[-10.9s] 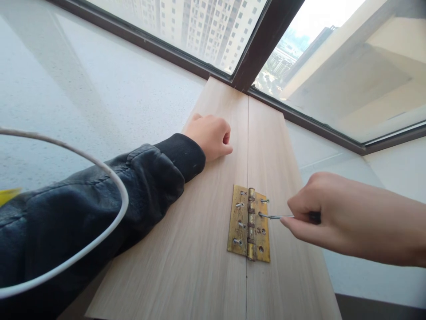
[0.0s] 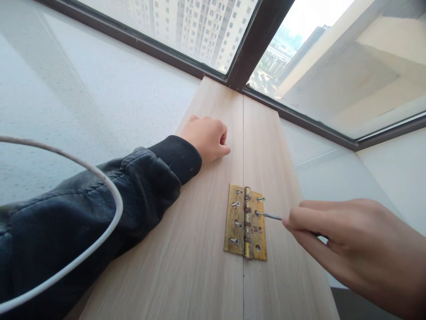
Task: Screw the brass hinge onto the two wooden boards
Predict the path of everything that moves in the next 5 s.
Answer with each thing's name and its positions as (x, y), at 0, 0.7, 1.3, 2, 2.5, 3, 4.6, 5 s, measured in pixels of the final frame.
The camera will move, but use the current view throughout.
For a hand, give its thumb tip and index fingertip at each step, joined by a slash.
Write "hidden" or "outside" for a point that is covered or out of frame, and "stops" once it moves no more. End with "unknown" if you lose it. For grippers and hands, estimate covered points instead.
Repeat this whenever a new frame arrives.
small black-handled screwdriver: (300, 226) (300, 227) (300, 220) (293, 222) (295, 219) (296, 221) hidden (291, 218)
right hand: (291, 224)/(304, 242) (310, 238)/(297, 247) (275, 207)/(308, 235) (286, 225)/(317, 236) (275, 220)/(309, 233) (295, 227)/(295, 234) unknown

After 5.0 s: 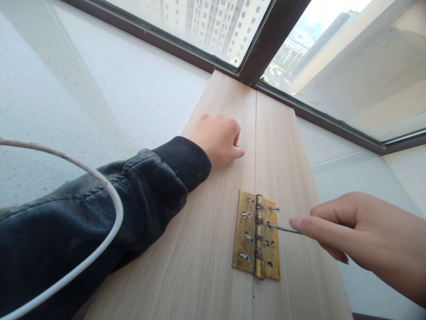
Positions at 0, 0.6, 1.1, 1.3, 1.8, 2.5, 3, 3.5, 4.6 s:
small black-handled screwdriver: (311, 235) (315, 229) (314, 219) (320, 180) (280, 166) stops
silver screw: hidden hidden hidden (234, 134) (276, 169) (286, 206) (295, 239) hidden hidden
left hand: (237, 148)/(231, 149) (233, 141)/(229, 142) (230, 134)/(227, 135) (232, 135)/(227, 137) (274, 170)/(264, 170) (299, 238)/(305, 243) (302, 253)/(290, 242) (291, 250)/(279, 243) (284, 246)/(273, 241)
right hand: (287, 212)/(341, 250) (282, 210)/(336, 237) (296, 200)/(338, 223) (303, 163)/(318, 184) (278, 155)/(280, 170) (275, 157)/(278, 173) stops

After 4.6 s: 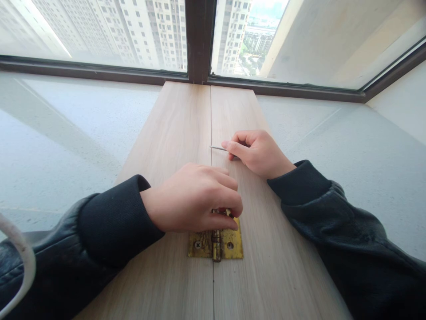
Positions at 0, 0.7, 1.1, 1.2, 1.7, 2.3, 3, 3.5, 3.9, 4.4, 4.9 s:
left hand: (237, 221)/(228, 220) (243, 229)/(245, 233) (241, 230)/(244, 222) (242, 231)/(240, 221) (236, 225)/(230, 220) (242, 229)/(240, 235) (245, 229)/(245, 221) (246, 234)/(245, 225) (238, 223)/(244, 230) (248, 237)/(239, 222) (238, 223)/(232, 229)

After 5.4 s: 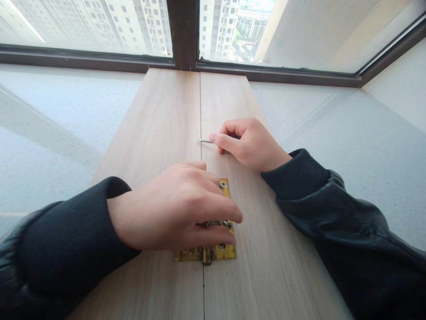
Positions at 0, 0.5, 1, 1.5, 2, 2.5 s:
left hand: (234, 232)/(231, 227) (229, 226)/(227, 236) (219, 224)/(216, 241) (228, 224)/(221, 228) (231, 223)/(222, 236) (231, 225)/(221, 234)

